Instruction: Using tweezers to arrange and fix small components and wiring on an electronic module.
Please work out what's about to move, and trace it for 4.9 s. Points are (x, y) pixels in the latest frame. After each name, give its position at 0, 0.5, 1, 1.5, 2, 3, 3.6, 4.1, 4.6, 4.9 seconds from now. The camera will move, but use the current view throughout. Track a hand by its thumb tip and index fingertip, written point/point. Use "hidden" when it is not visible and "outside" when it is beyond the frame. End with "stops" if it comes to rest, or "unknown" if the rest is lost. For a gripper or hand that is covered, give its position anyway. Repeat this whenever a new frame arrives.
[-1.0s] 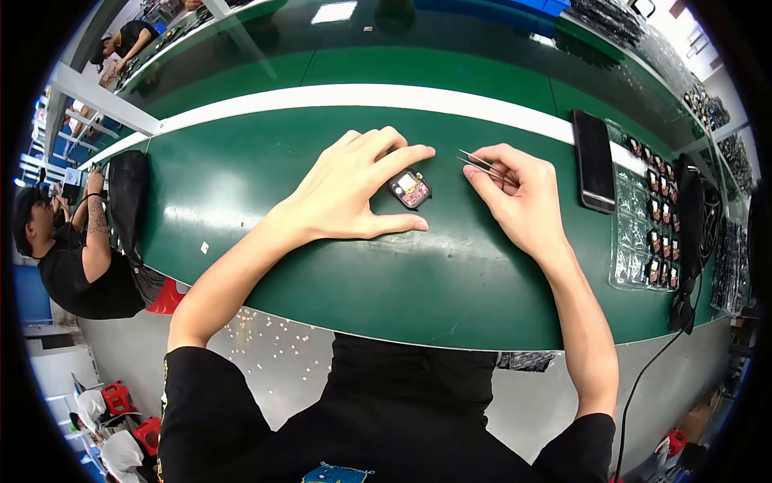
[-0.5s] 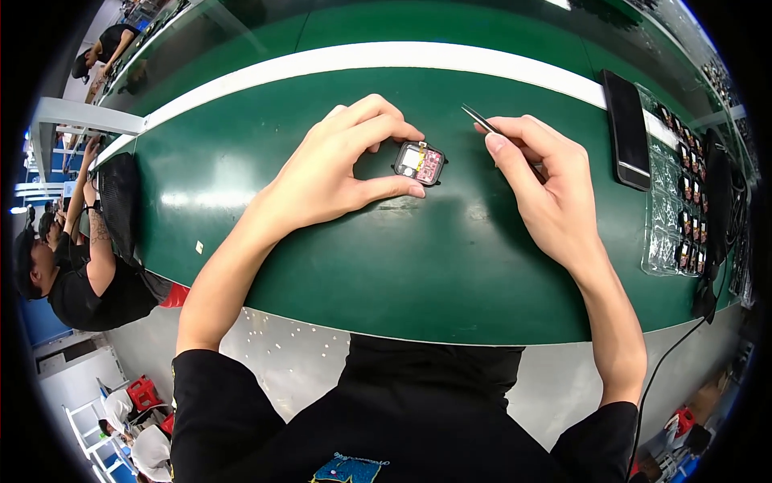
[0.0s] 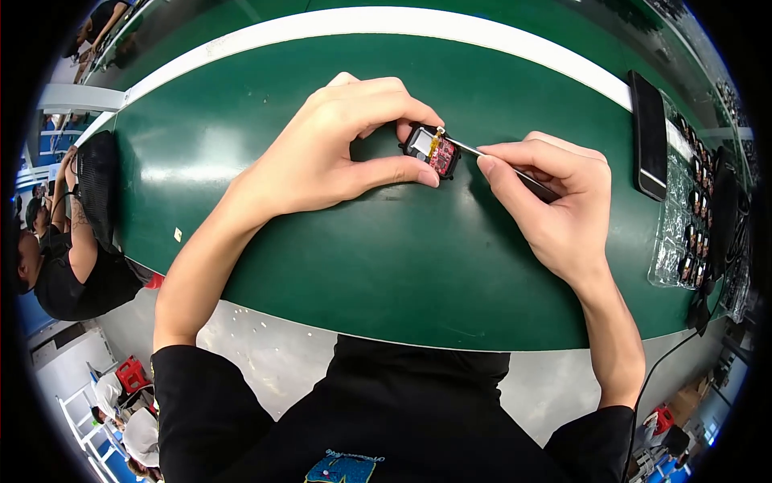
black smartwatch module with exposed circuit board: (432, 151) (433, 150) (432, 145) (435, 145) (427, 154) (429, 157) (430, 152) (437, 160) (563, 206) (695, 150)
metal tweezers: (497, 164) (496, 162) (499, 156) (494, 160) (495, 166) (495, 167) (499, 159) (493, 144) (536, 168) (700, 152)
left hand: (417, 186)/(438, 129) (416, 183)/(435, 124) (418, 175)/(431, 119) (423, 177)/(433, 122) (407, 190)/(428, 131) (413, 186)/(433, 140) (419, 186)/(435, 131) (406, 192)/(450, 112) (389, 180)/(424, 135) (405, 173)/(432, 139)
right hand: (488, 165)/(483, 154) (484, 162)/(478, 151) (491, 155)/(485, 136) (482, 159)/(481, 142) (483, 165)/(475, 148) (482, 166)/(476, 154) (490, 161)/(489, 146) (458, 184)/(470, 137) (513, 197)/(542, 155) (678, 150)/(690, 147)

